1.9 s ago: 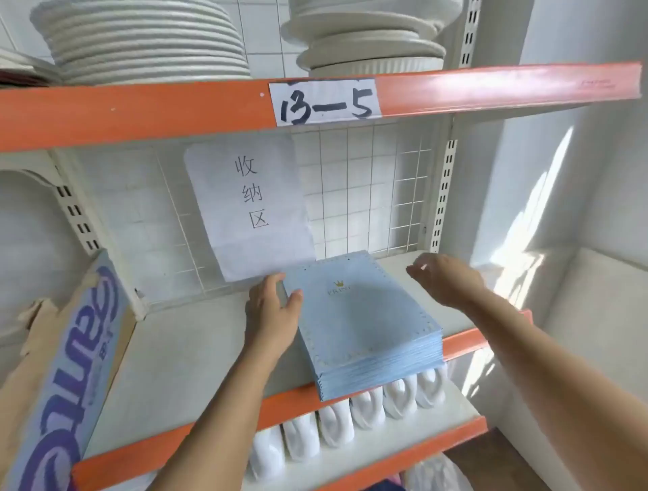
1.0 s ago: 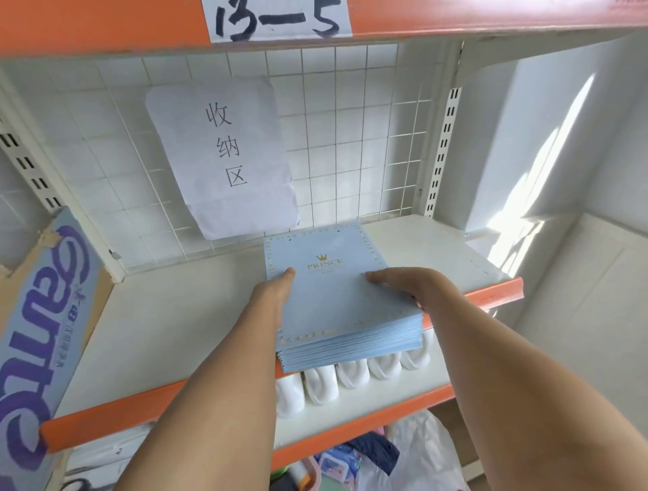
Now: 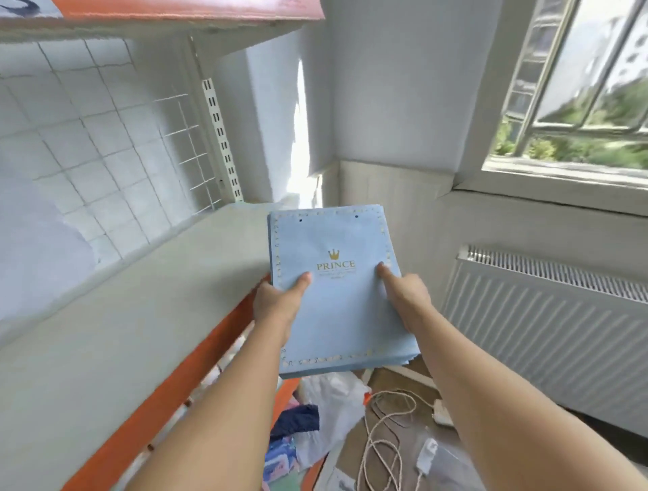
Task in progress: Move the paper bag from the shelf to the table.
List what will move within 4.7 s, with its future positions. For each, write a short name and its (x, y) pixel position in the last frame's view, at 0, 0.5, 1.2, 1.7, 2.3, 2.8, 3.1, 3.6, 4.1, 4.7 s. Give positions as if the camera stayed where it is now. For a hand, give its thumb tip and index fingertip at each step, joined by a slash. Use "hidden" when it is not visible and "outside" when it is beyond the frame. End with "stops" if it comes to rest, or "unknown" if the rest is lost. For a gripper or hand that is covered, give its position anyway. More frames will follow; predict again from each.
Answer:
stack of light blue paper bags: (339, 289) (588, 441) hidden hidden hidden hidden outside outside outside outside
left hand: (306, 271)/(290, 286) (564, 389)/(506, 382) unknown
right hand: (378, 262)/(384, 282) outside unknown

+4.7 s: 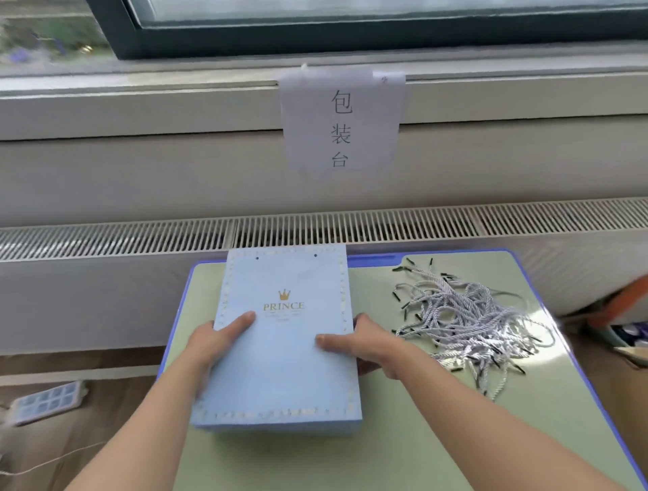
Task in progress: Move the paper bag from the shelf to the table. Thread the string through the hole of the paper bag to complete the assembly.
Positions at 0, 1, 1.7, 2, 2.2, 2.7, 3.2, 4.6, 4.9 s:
stack of light blue paper bags: (281, 339) outside outside (261, 477) (254, 469) (237, 463) (224, 490) (234, 412) (247, 430)
light blue paper bag: hidden hidden hidden hidden hidden hidden hidden (236, 329) (230, 341)
pile of white strings with black tips: (471, 322) (471, 322) (460, 335) (454, 338) (465, 375) (484, 450) (495, 470) stops
left hand: (257, 315)/(247, 329) outside/(206, 432) (306, 380)/(290, 329) (288, 356)/(279, 320) (280, 350)/(260, 308) (240, 357)/(173, 307) (219, 403)/(172, 348) (312, 345)/(288, 311) (268, 335)/(288, 314)
right hand: (314, 335)/(340, 331) (291, 446)/(312, 460) (453, 325)/(462, 294) (432, 329)/(446, 293) (439, 365)/(451, 330) (432, 376)/(435, 351) outside (413, 336)/(415, 348) (420, 361)/(418, 363)

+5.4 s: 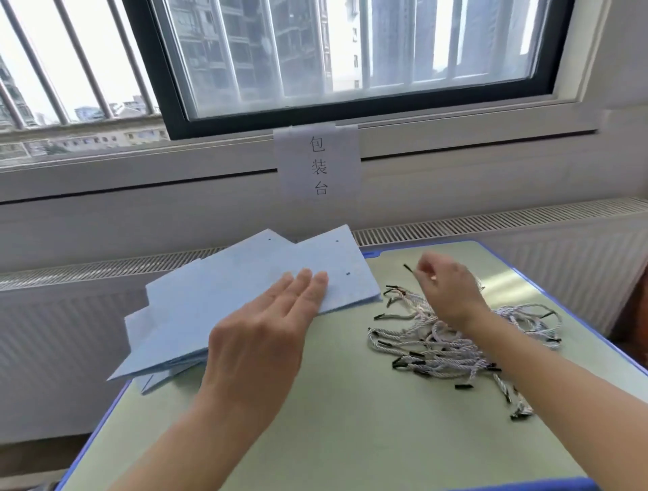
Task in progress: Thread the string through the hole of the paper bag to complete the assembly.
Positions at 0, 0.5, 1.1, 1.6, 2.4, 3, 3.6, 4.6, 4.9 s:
light blue paper bag: (248, 304) (301, 447) (308, 439) (304, 446) (301, 436) (299, 432) (298, 434) (296, 427) (294, 427)
white string with black tips: (430, 285) (506, 284) (528, 287) (482, 394) (489, 445) (486, 447) (482, 428) (458, 424) (388, 352)
left hand: (284, 320)/(322, 283) (400, 489)/(378, 483) (392, 349)/(373, 318) (411, 341)/(381, 332) (355, 342)/(352, 323) (357, 340)/(357, 322) (345, 338)/(350, 316) (339, 333)/(352, 332) (341, 332)/(354, 331)
right hand: (417, 269)/(418, 276) (483, 153)/(476, 167) (445, 161)/(428, 174) (411, 330)/(405, 324) (401, 360)/(395, 359) (378, 360)/(373, 363) (371, 356)/(369, 346) (356, 348)/(348, 346) (360, 351)/(366, 355)

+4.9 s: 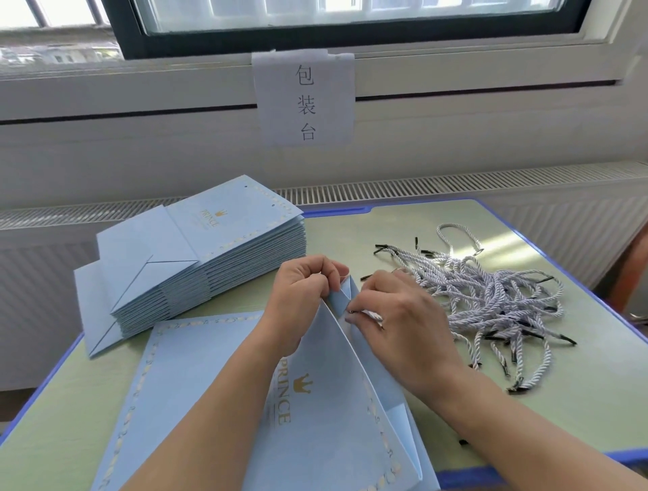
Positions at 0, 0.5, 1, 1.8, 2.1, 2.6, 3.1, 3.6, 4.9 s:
light blue paper bag: (265, 400) (262, 396) (246, 406) (241, 411) (238, 408) (241, 405) (247, 410) (242, 398) (251, 398)
white string with black tips: (377, 318) (473, 378) (437, 344) (440, 350) (368, 341) (362, 340) (352, 326) (342, 314) (328, 303)
left hand: (324, 294)/(340, 295) (310, 292)/(324, 290) (303, 297)/(319, 295) (297, 298)/(313, 292) (289, 294)/(302, 289) (286, 291)/(299, 287) (328, 284)/(347, 297) (426, 426)/(385, 387) (353, 405)/(378, 427)
right hand: (345, 316)/(352, 321) (393, 301)/(367, 283) (430, 316)/(396, 293) (535, 250)/(493, 258) (387, 409)/(359, 380) (352, 414)/(339, 406) (365, 392)/(362, 386) (365, 393)/(362, 386) (368, 441)/(366, 439)

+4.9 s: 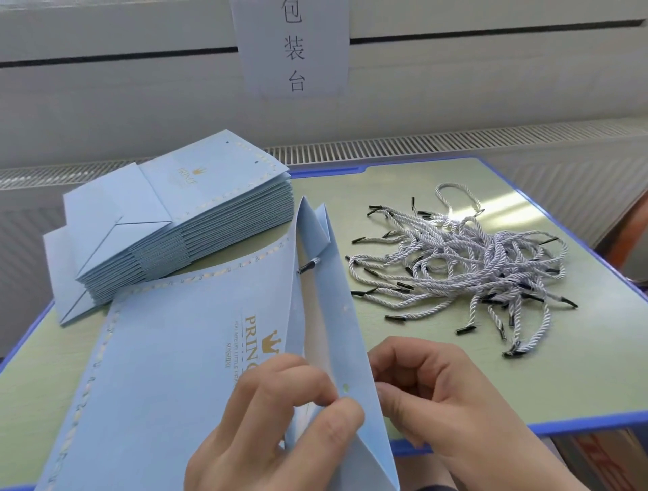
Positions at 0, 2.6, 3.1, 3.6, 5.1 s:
light blue paper bag: (218, 370) hidden (220, 365) (215, 368) (212, 384)
white string with black tips: (312, 264) (366, 314) (372, 294) (445, 322) (245, 297)
right hand: (354, 410)/(352, 408) (362, 363)/(335, 354) (349, 309)/(343, 230) (459, 268)/(411, 245) (487, 83)/(506, 68)

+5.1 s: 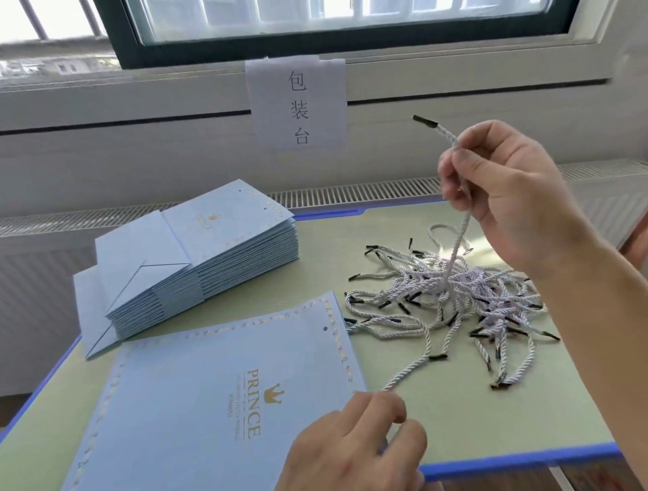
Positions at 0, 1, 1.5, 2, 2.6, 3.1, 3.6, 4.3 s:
light blue paper bag: (223, 410) (218, 392) (196, 350) (195, 422) (205, 404) (204, 401) (200, 400) (191, 396)
white string with black tips: (463, 228) hidden hidden hidden (423, 277) (503, 235) (493, 227) (432, 343)
left hand: (409, 438)/(403, 457) (231, 326)/(233, 269) unknown
right hand: (449, 154)/(459, 147) (312, 311)/(316, 319) (335, 308)/(282, 304) (374, 358)/(354, 379) (399, 272)/(396, 272) (502, 102)/(479, 117) (422, 88)/(411, 124) (325, 331)/(314, 332)

